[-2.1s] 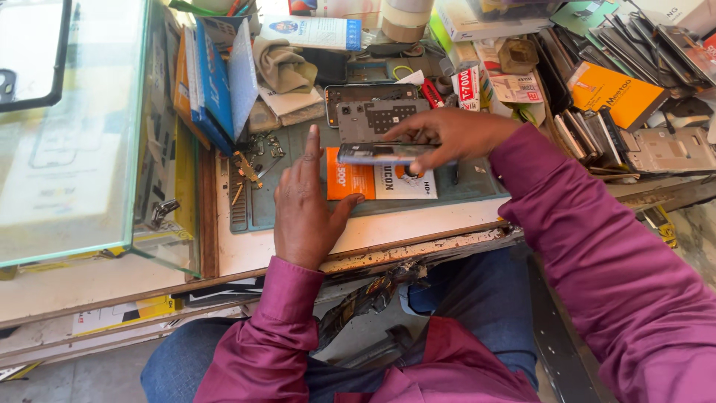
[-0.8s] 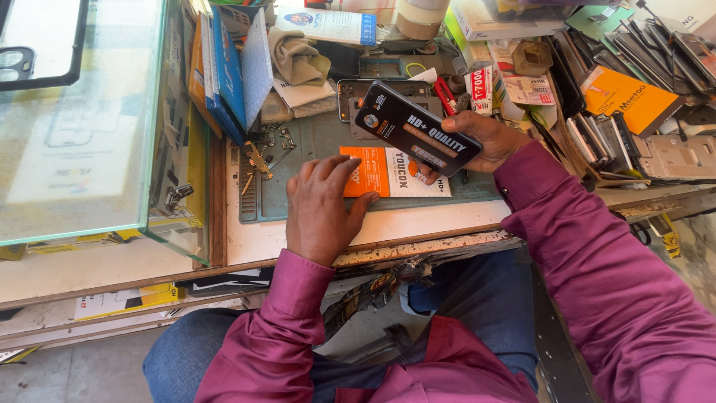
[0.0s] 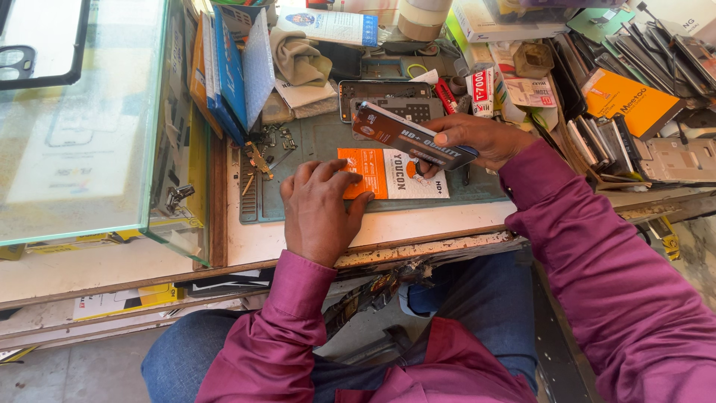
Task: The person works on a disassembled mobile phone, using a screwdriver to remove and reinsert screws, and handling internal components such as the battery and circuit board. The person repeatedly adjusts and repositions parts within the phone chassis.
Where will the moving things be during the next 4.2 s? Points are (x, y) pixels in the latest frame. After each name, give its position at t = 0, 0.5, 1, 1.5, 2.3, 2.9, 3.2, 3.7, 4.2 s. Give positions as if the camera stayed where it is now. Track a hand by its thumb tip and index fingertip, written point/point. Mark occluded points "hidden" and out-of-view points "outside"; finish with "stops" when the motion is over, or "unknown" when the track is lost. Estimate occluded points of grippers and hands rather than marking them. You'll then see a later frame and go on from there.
opened smartphone with exposed battery: (414, 135) (410, 134) (391, 167) stops
grey precision screwdriver: hidden hidden (513, 139) (509, 138) (457, 77) (437, 91) (436, 97) (445, 94) (424, 153)
left hand: (366, 196)/(356, 181) (353, 183)/(349, 179) (333, 189)/(336, 165) (349, 182)/(341, 157) (373, 190)/(349, 153) (375, 190)/(348, 149) (375, 191)/(348, 152) (370, 188)/(347, 152) (358, 181)/(354, 174)
right hand: (442, 137)/(414, 149) (431, 146)/(406, 139) (413, 198)/(390, 148) (502, 129)/(514, 118) (449, 92)/(457, 66) (425, 116)/(440, 65) (425, 119)/(438, 68) (434, 113)/(454, 65) (418, 173)/(440, 123)

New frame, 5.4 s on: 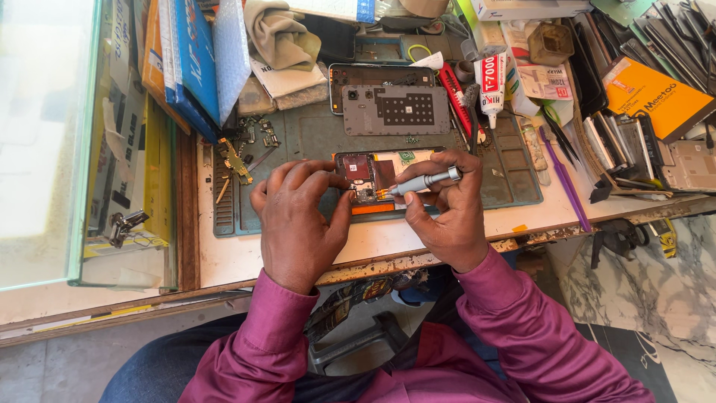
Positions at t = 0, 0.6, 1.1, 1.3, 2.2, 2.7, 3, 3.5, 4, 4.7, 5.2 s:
grey precision screwdriver: (420, 184) (418, 183) (418, 179) (413, 180) (392, 166) (390, 169) (392, 172) (394, 172) (391, 171) (483, 90) (488, 100)
right hand: (407, 197)/(436, 157) (406, 195)/(435, 152) (404, 192)/(432, 146) (398, 190)/(420, 141) (384, 183)/(378, 124) (389, 181)/(383, 126) (388, 183)/(384, 126) (388, 186)/(385, 133) (388, 188)/(380, 139) (464, 102)/(515, 42) (469, 112)/(507, 58)

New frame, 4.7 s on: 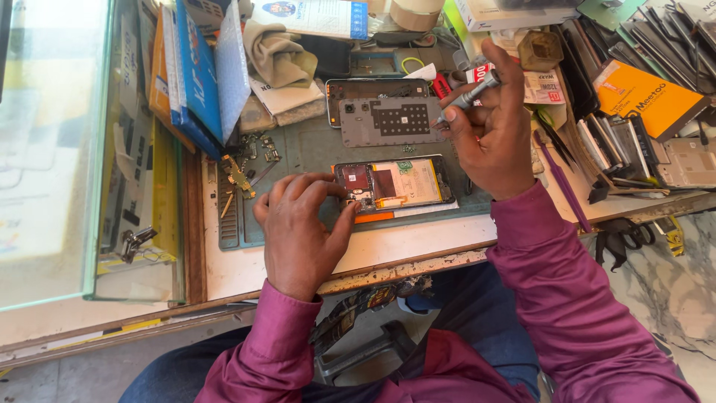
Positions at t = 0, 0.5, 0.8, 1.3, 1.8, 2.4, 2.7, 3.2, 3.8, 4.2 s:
grey precision screwdriver: (468, 97) (473, 106) (435, 107) (430, 110) (429, 109) (430, 108) (429, 110) (436, 105) (444, 119) (404, 145)
right hand: (451, 109)/(494, 51) (457, 118)/(488, 66) (424, 119)/(440, 73) (418, 121)/(432, 77) (416, 121)/(431, 76) (419, 119)/(434, 74) (418, 121)/(431, 76) (423, 117)/(440, 72) (425, 133)/(451, 83) (387, 165)/(411, 112)

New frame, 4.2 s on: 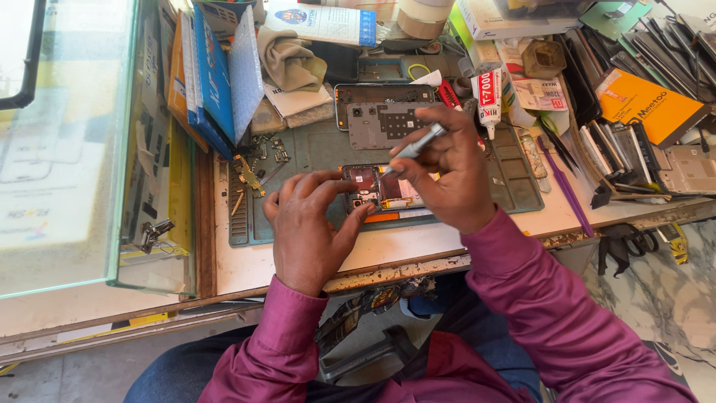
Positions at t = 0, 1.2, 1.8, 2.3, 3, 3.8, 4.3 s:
grey precision screwdriver: (414, 147) (400, 152) (395, 152) (388, 157) (401, 153) (391, 151) (390, 157)
left hand: (369, 208)/(353, 189) (353, 202)/(351, 195) stops
right hand: (397, 166)/(422, 114) (385, 168)/(409, 117) (381, 167)/(389, 118) (383, 173)/(381, 121) (383, 171)/(383, 119) (385, 172)/(379, 120) (386, 173)/(384, 123)

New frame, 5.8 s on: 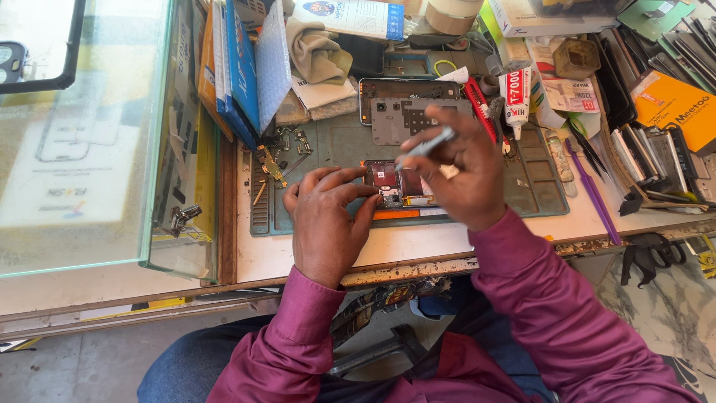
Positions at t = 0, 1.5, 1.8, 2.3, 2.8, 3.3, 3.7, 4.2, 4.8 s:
grey precision screwdriver: (425, 147) (414, 128) (414, 127) (414, 132) (414, 132) (420, 153) (415, 163) (411, 161) (399, 168)
left hand: (374, 200)/(373, 195) (373, 200)/(370, 196) (375, 198)/(372, 193) (376, 200)/(373, 195) (375, 200)/(371, 195) (378, 201)/(374, 192) (379, 200)/(376, 195) (375, 197)/(373, 189) (349, 184)/(356, 167)
right hand: (410, 159)/(432, 106) (402, 142)/(403, 91) (404, 142)/(407, 88) (406, 144)/(408, 96) (408, 146)/(407, 94) (412, 171)/(427, 111) (408, 181)/(422, 121) (405, 179)/(415, 121) (390, 184)/(399, 128)

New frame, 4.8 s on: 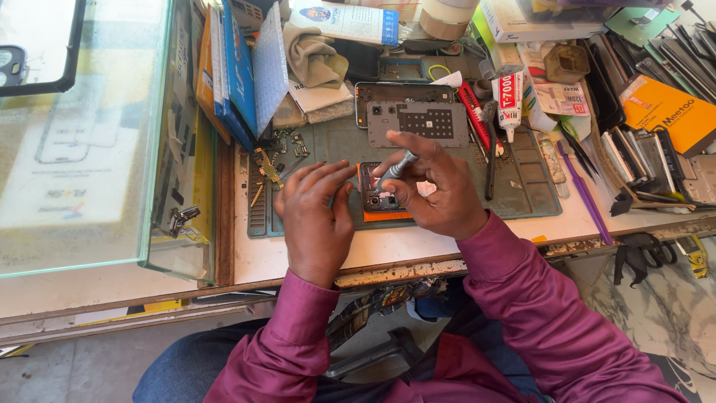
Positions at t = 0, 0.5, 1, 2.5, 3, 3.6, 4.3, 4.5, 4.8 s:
grey precision screwdriver: (395, 170) (387, 177) (379, 175) (379, 177) (384, 177) (432, 184) (487, 191) (470, 198) (465, 186)
left hand: (347, 186)/(353, 169) (354, 196)/(357, 181) (354, 197)/(359, 183) (357, 195)/(360, 180) (359, 196)/(360, 181) (363, 198)/(361, 180) stops
right hand: (387, 185)/(395, 131) (379, 193)/(377, 143) (375, 193)/(365, 143) (375, 195)/(368, 140) (379, 194)/(378, 138) outside (468, 202)/(459, 173) (454, 208)/(450, 190) (451, 213)/(450, 178)

